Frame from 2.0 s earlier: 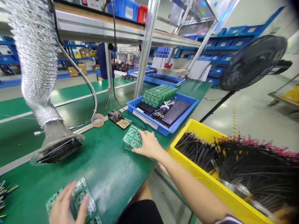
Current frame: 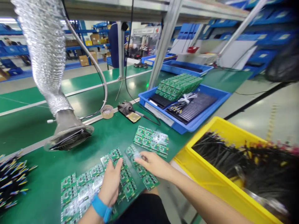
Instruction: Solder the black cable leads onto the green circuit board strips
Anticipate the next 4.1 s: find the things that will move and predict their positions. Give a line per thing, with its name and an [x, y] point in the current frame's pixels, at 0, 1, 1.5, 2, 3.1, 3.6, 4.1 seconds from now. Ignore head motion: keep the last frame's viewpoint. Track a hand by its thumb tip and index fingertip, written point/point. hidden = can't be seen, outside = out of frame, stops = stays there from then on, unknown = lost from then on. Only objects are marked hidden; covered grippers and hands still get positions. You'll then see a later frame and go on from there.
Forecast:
green circuit board strip: [125, 177] [133, 173] [138, 171] [138, 171] [138, 171] [138, 171] [123, 169]
green circuit board strip: [142, 168] [147, 168] [150, 168] [150, 168] [150, 168] [150, 168] [134, 163]
green circuit board strip: [150, 145] [150, 145] [150, 145] [152, 143] [132, 146] [150, 152] [150, 152]
green circuit board strip: [152, 135] [152, 135] [152, 135] [154, 134] [161, 157] [157, 139] [161, 149]
green circuit board strip: hidden [126, 148] [110, 140] [103, 134] [105, 139] stops
green circuit board strip: hidden [140, 157] [122, 132] [119, 132] stops
left hand: [122, 156]/[118, 153] [137, 151]/[135, 147] [110, 127]/[114, 132] [112, 137]/[106, 132] [137, 142]/[141, 146] [110, 167]/[113, 161] outside/[87, 202]
right hand: [137, 155]/[139, 159] [137, 170]/[145, 135] [122, 125]/[114, 140] [148, 144]/[150, 127] [150, 147]/[145, 160] [154, 145]/[153, 136] [138, 172]/[132, 157]

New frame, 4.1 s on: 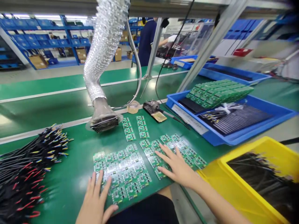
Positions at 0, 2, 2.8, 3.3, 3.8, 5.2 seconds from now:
soldering iron: [174, 118] hidden [146, 202] outside outside outside
green circuit board strip: [100, 171] [111, 173] stops
black cable with red lead: hidden outside [40, 188] [54, 199] [56, 199] [57, 201]
left hand: [115, 202]/[113, 178] [2, 177]/[5, 180] [99, 174]/[100, 173] [102, 200]/[105, 202] [103, 201]/[106, 200] [102, 206]/[106, 201]

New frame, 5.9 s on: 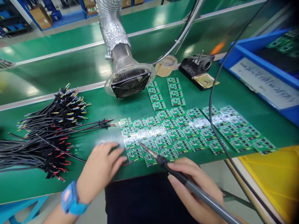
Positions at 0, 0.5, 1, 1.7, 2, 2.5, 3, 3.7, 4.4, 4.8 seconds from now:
soldering iron: [187, 182] [176, 186] [163, 186] [163, 185] [159, 184] [163, 182] [154, 185] [161, 182] [157, 174] [155, 172]
black cable with red lead: [77, 131] [78, 137] [79, 146] [82, 146] stops
left hand: [122, 156]/[123, 148] [115, 139]/[115, 141] [122, 150]/[121, 154] [122, 150]/[123, 153] [123, 150]/[123, 153] [123, 151]/[123, 153] [123, 150]/[123, 153] [121, 147]/[121, 150] [118, 138]/[119, 140] [119, 140]/[120, 143]
right hand: [173, 175]/[169, 167] [162, 177]/[157, 172] [151, 177]/[145, 171] [153, 177]/[147, 170] [150, 177]/[144, 169] [153, 176]/[148, 168] [145, 177]/[140, 167] [149, 173]/[147, 169] [140, 161]/[139, 156] [139, 161]/[138, 156]

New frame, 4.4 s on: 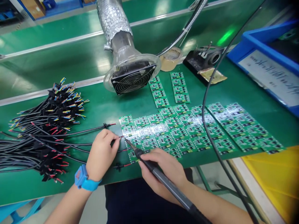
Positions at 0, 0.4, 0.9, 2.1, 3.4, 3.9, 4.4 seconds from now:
soldering iron: [161, 177] [159, 175] [161, 174] [161, 166] [150, 160] [153, 158] [151, 161]
black cable with red lead: [81, 132] [81, 132] [81, 132] [81, 132] [77, 138] stops
left hand: [118, 138]/[119, 139] [119, 140]/[120, 143] [119, 140]/[120, 143] [119, 140]/[119, 143] [115, 129]/[116, 131] [116, 130]/[117, 131] [116, 131]/[117, 132]
right hand: [143, 163]/[142, 158] [141, 163]/[140, 157] [143, 161]/[142, 156] [144, 154]/[144, 148] [134, 148]/[133, 143] [138, 149]/[137, 145] [137, 150]/[135, 145]

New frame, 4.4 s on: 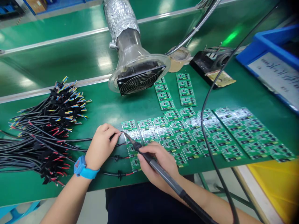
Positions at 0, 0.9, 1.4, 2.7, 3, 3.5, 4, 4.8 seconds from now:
soldering iron: [158, 168] [155, 168] [180, 160] [205, 168] [211, 174] [220, 190] [218, 189] [217, 187]
black cable with red lead: [79, 140] [73, 150] [73, 150] hidden hidden hidden hidden hidden
black cable with blue and yellow leads: hidden hidden [40, 112] [78, 145] [82, 152] [95, 153] [98, 154] [101, 155]
bunch of black cables with blue and yellow leads: hidden hidden [48, 104] [87, 133] stops
left hand: [119, 134]/[121, 135] [76, 130]/[82, 120] [49, 107]/[52, 103] [117, 146]/[121, 140] [134, 145]/[134, 142] [140, 166]/[140, 171] stops
right hand: [142, 155]/[141, 150] [147, 164]/[146, 159] [170, 159]/[172, 152] [185, 155]/[191, 152] [189, 160]/[197, 158] [193, 181]/[194, 182] [187, 181]/[187, 183] [190, 181]/[189, 183]

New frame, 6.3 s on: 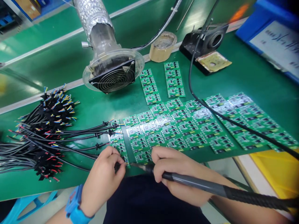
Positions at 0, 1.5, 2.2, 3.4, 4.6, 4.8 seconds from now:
soldering iron: [186, 180] [190, 169] [183, 166] [179, 160] [183, 160] [186, 159]
right hand: [166, 171]/[162, 185] [166, 169]/[163, 172] [159, 165]/[157, 166] [158, 159]/[156, 161] [164, 153]/[163, 153] [168, 153]/[168, 152]

